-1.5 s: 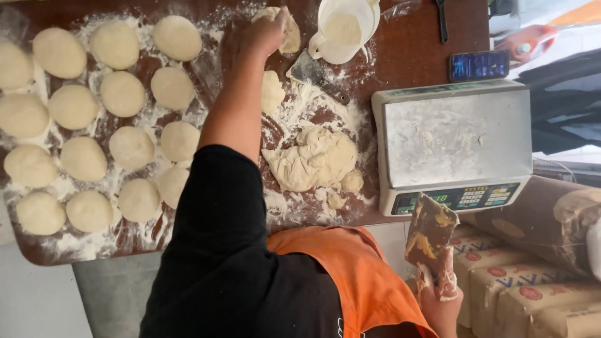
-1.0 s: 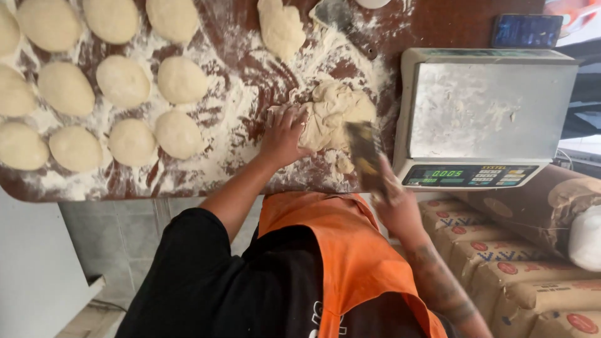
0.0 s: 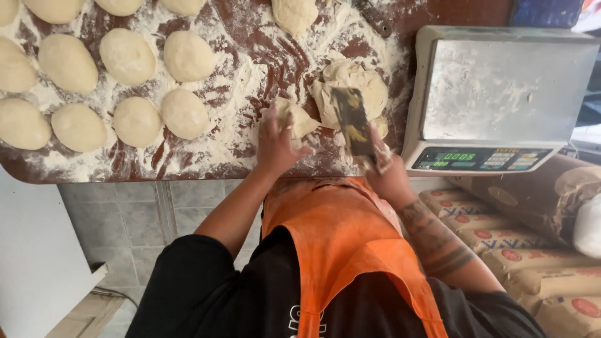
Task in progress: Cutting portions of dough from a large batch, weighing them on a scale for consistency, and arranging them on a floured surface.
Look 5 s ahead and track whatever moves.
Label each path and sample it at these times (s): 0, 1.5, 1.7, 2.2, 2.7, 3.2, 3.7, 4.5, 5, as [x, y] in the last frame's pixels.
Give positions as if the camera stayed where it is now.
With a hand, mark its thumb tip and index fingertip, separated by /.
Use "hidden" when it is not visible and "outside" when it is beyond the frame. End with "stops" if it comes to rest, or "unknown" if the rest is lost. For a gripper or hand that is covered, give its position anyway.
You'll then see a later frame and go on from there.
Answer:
metal dough scraper: [352, 120] [577, 153] [579, 142] [510, 110] [479, 101] [541, 120] [597, 135] [547, 108] [485, 106]
cut dough portion: [295, 120] [503, 88] [503, 88] [503, 88] [503, 88] [503, 88] [503, 88] [490, 80] [385, 89]
small dough scrap: hidden hidden hidden [451, 97] [434, 106] [354, 102] [354, 102] hidden hidden
left hand: [315, 146]/[290, 107] [440, 115]/[424, 101] [430, 114]/[412, 101] [458, 112]/[461, 89] [439, 115]/[437, 105] [389, 127]/[376, 127] [377, 145]/[382, 123] [493, 97]/[482, 62] [390, 75]/[396, 68]
right hand: [361, 158]/[369, 123] [548, 189]/[595, 169] [550, 179]/[595, 158] [513, 153]/[524, 119] [492, 139]/[490, 105] [531, 164]/[569, 134] [566, 175]/outside [538, 139]/[569, 110] [494, 157]/[515, 115]

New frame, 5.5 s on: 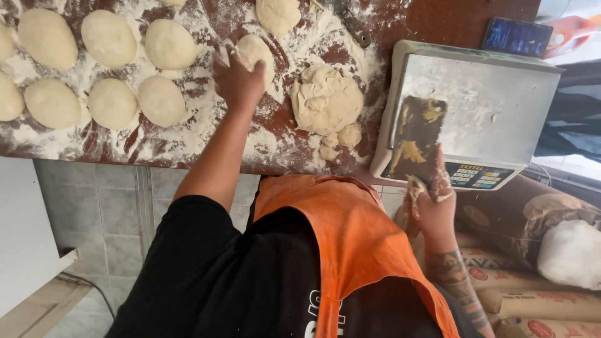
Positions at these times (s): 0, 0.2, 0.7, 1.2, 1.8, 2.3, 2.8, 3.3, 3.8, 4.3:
metal dough scraper: [417, 139] [367, 135] [324, 105] [320, 104] [352, 105] [488, 180] [548, 191] [565, 163] [507, 120] [494, 106]
cut dough portion: hidden hidden [311, 102] [290, 117] [288, 122] [429, 101] [482, 100] stops
small dough scrap: hidden hidden hidden hidden hidden hidden hidden hidden [461, 104] [426, 102]
left hand: [261, 61]/[235, 45] [307, 118]/[309, 67] [308, 126]/[306, 99] [291, 140]/[274, 107] [287, 137]/[284, 118] [454, 114]/[455, 91] [432, 130]/[419, 110] [430, 132]/[421, 115] [454, 113]/[465, 92] [419, 115]/[419, 102]
right hand: [415, 185]/[438, 145] [371, 175]/[386, 138] [325, 145]/[332, 144] [323, 146]/[331, 129] [343, 148]/[362, 123] [462, 219]/[505, 202] [515, 223]/[561, 212] [530, 201]/[580, 186] [500, 163]/[524, 130] [492, 150]/[500, 124]

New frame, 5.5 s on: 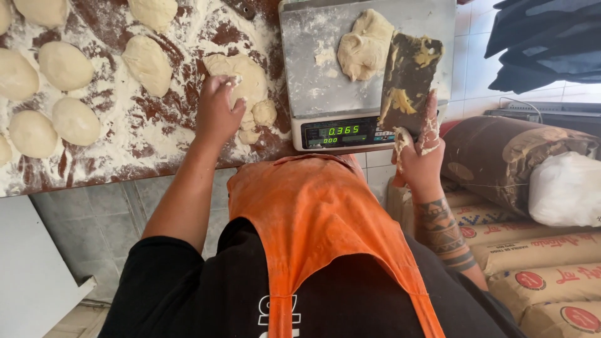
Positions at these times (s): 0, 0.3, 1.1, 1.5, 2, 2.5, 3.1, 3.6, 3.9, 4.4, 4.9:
metal dough scraper: [409, 83] [421, 74] [352, 104] [265, 144] [246, 145] [240, 145] [268, 114] [380, 128] [421, 144] [439, 126] [434, 127]
small dough scrap: hidden hidden hidden [250, 146] [248, 148] [244, 147] [201, 141] [304, 53] [348, 85] [348, 85] hidden
left hand: [240, 102]/[234, 87] [253, 83]/[248, 69] [244, 142]/[235, 138] [249, 153]/[233, 143] [244, 152]/[231, 143] [241, 150]/[229, 145] [198, 152]/[197, 134] [307, 79]/[290, 47] [329, 57]/[320, 38] [343, 90]/[331, 70] [355, 43]/[355, 36]
right hand: [405, 130]/[434, 94] [413, 124]/[443, 87] [363, 145]/[370, 107] [298, 168]/[284, 141] [273, 170]/[260, 147] [270, 168]/[254, 149] [286, 150]/[286, 117] [377, 172]/[402, 138] [410, 185]/[440, 156] [428, 169]/[459, 139] [427, 168]/[456, 137]

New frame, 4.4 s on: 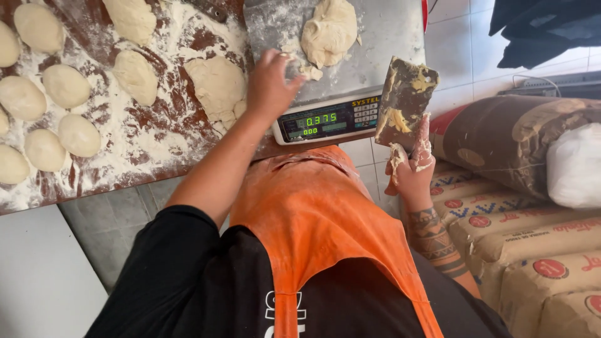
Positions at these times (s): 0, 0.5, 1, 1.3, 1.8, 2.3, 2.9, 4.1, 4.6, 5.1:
metal dough scraper: [405, 103] [402, 106] [418, 108] [426, 111] [401, 119] [301, 111] [220, 114] [187, 81] [177, 63] [223, 58]
cut dough portion: [330, 33] [330, 33] [341, 29] [341, 26] [310, 16] [155, 113] [163, 138] stops
cut dough portion: hidden hidden hidden hidden hidden hidden hidden [207, 79] [198, 82] [138, 84]
left hand: [304, 78]/[291, 59] [310, 29]/[310, 23] [338, 57]/[328, 27] [351, 71]/[352, 15] outside [94, 105]/[110, 103] [159, 110]/[144, 83] [191, 90]/[169, 61] [171, 88]/[165, 74] [28, 69]/[76, 56]
right hand: [399, 150]/[428, 115] [400, 149]/[426, 114] [412, 153]/[439, 120] [417, 156]/[448, 123] [394, 161]/[421, 133] [308, 156]/[324, 115] [232, 155]/[237, 118] [208, 112]/[197, 77] [195, 98]/[203, 108] [229, 105]/[240, 73]

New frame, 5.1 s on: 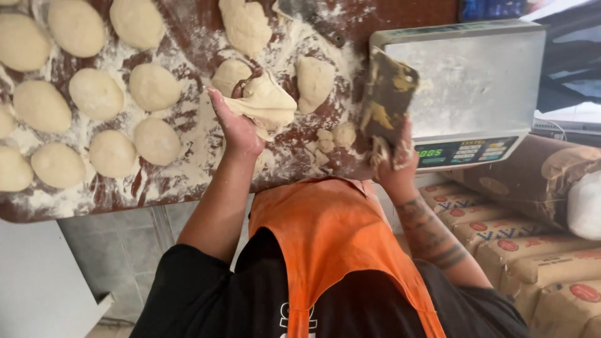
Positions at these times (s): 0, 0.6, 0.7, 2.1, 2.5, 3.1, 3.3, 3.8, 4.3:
metal dough scraper: [388, 96] [537, 171] [552, 174] [427, 150] [472, 154] [535, 155] [537, 147] [486, 139] [431, 100]
cut dough portion: [265, 103] [457, 65] [459, 80] [448, 75] stops
small dough lump: hidden hidden hidden [326, 144] [364, 110] [437, 110] [437, 110] [437, 110] [417, 113]
left hand: [209, 89]/[241, 76] [485, 78]/[474, 46] [500, 108]/[475, 79] [331, 154]/[325, 138] [383, 122]/[375, 101] [405, 118]/[383, 109] [418, 122]/[405, 111] [419, 123]/[414, 103] [408, 120]/[405, 112]
right hand: [378, 140]/[408, 114] [509, 208]/[551, 194] [524, 210]/[566, 196] [437, 189]/[461, 160] [464, 194]/[498, 169] [510, 191]/[554, 169] [513, 187]/[555, 163] [475, 178]/[502, 146] [441, 140]/[444, 104]

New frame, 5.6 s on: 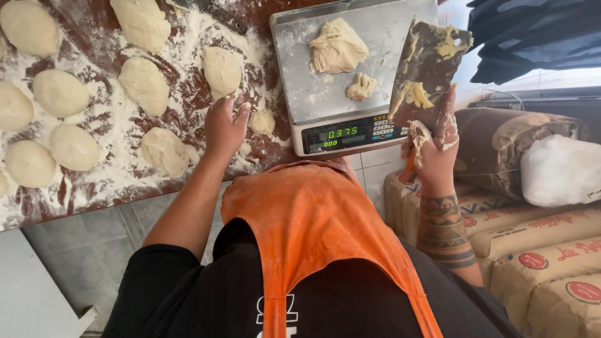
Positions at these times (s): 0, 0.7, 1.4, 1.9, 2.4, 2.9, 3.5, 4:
metal dough scraper: [428, 73] [453, 98] [471, 108] [452, 114] [383, 103] [314, 119] [303, 121] [295, 117]
cut dough portion: [338, 47] [342, 41] [363, 40] [309, 8] [111, 66] [161, 87] [156, 63] [156, 63]
left hand: [248, 109]/[236, 100] [347, 73]/[353, 66] [373, 39]/[365, 12] outside [32, 83]/[50, 63] [156, 54]/[158, 74] outside [110, 51]/[146, 28]
right hand: [417, 124]/[446, 90] [440, 145]/[479, 110] [460, 152]/[496, 118] [447, 155]/[479, 121] [387, 151]/[412, 109] [321, 162]/[336, 123] [312, 164]/[323, 127] [305, 161]/[313, 124]

